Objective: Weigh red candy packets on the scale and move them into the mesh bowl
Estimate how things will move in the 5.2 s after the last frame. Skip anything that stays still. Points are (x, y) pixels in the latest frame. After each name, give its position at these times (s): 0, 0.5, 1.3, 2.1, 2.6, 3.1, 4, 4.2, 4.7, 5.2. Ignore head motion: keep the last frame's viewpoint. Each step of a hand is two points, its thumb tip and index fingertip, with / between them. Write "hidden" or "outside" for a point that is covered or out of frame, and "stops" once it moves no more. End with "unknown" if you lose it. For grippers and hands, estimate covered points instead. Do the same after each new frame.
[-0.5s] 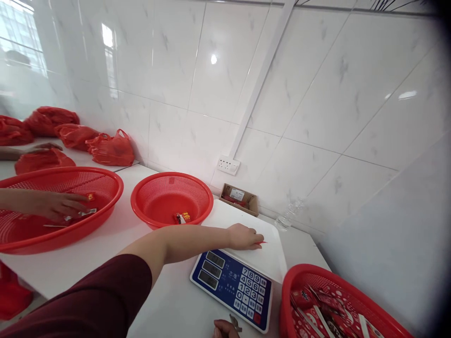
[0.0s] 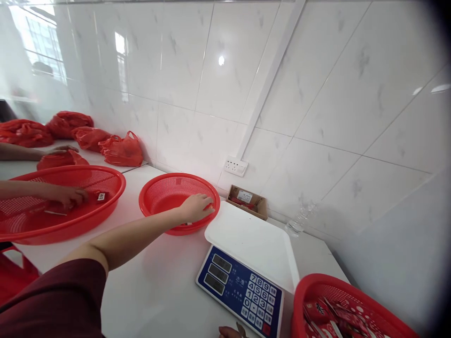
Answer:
small wrapped candies: (209, 207) (183, 205) stops
plain red candy packet: hidden hidden hidden (331, 292) (284, 248) (237, 221) stops
red polka-dot packet: hidden hidden hidden hidden hidden hidden hidden (371, 320) (288, 244) (280, 248)
left hand: (216, 210)/(213, 208) (195, 220)/(199, 214) (233, 334)/outside (229, 337)/outside outside (229, 337)/outside (231, 337)/outside (232, 335)/outside (230, 334)/(237, 337) (228, 334)/outside

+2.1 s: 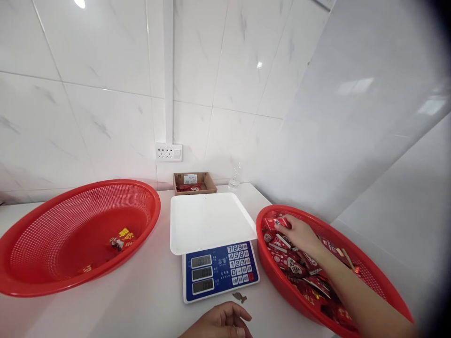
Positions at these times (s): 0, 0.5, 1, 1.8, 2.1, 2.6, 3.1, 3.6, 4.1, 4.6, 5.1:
plain red candy packet: (276, 223) (245, 216) (199, 216) stops
red packet with white emblem: hidden hidden hidden hidden hidden (228, 230) (228, 230) (223, 223) (219, 220) stops
red polka-dot packet: hidden hidden hidden hidden (292, 223) (242, 207) (238, 214) (234, 221) (237, 223) (232, 222) (232, 222)
right hand: (276, 223)/(278, 226) (243, 216)/(250, 220) (254, 213)/(251, 206) unknown

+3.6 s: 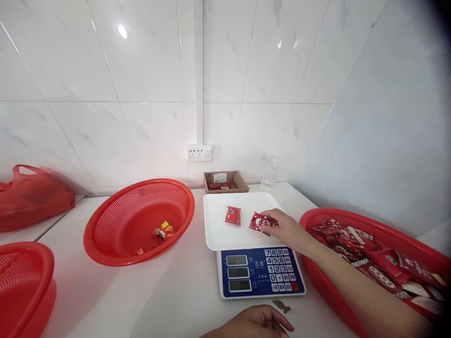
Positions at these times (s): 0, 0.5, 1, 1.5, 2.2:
right hand: (261, 223)/(258, 216) (276, 229)/(267, 217) (326, 234)/(321, 235) unknown

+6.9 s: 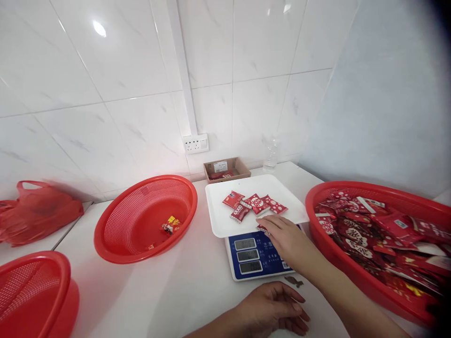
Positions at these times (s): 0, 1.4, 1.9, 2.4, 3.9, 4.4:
small wrapped candies: (171, 224) (171, 224) (171, 224) (171, 224) outside outside
dark red striped-edge packet: (265, 221) (357, 265) (280, 290) hidden (235, 307) (234, 306)
red mesh bowl: (146, 218) (146, 218) (146, 218) (146, 218) outside outside
right hand: (269, 230)/(254, 222) (344, 246)/(337, 222) (269, 284)/(259, 288) unknown

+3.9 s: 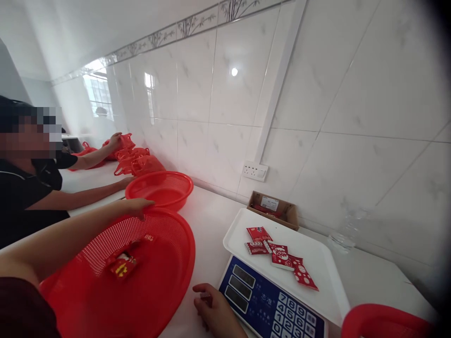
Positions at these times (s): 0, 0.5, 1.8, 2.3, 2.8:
small wrapped candies: (123, 266) (128, 207) stops
red packet with white emblem: (280, 254) (280, 254) (280, 254) (280, 254) (306, 270)
red polka-dot packet: (302, 273) (302, 273) (302, 273) (302, 273) (310, 284)
dark red striped-edge packet: (256, 248) (256, 248) (235, 223) (190, 206) (190, 206)
red mesh bowl: (120, 272) (99, 215) (102, 210) stops
left hand: (151, 216)/(154, 203) (176, 202)/(178, 197) (234, 227)/(235, 221) (268, 250)/(268, 228) (326, 293)/(312, 264)

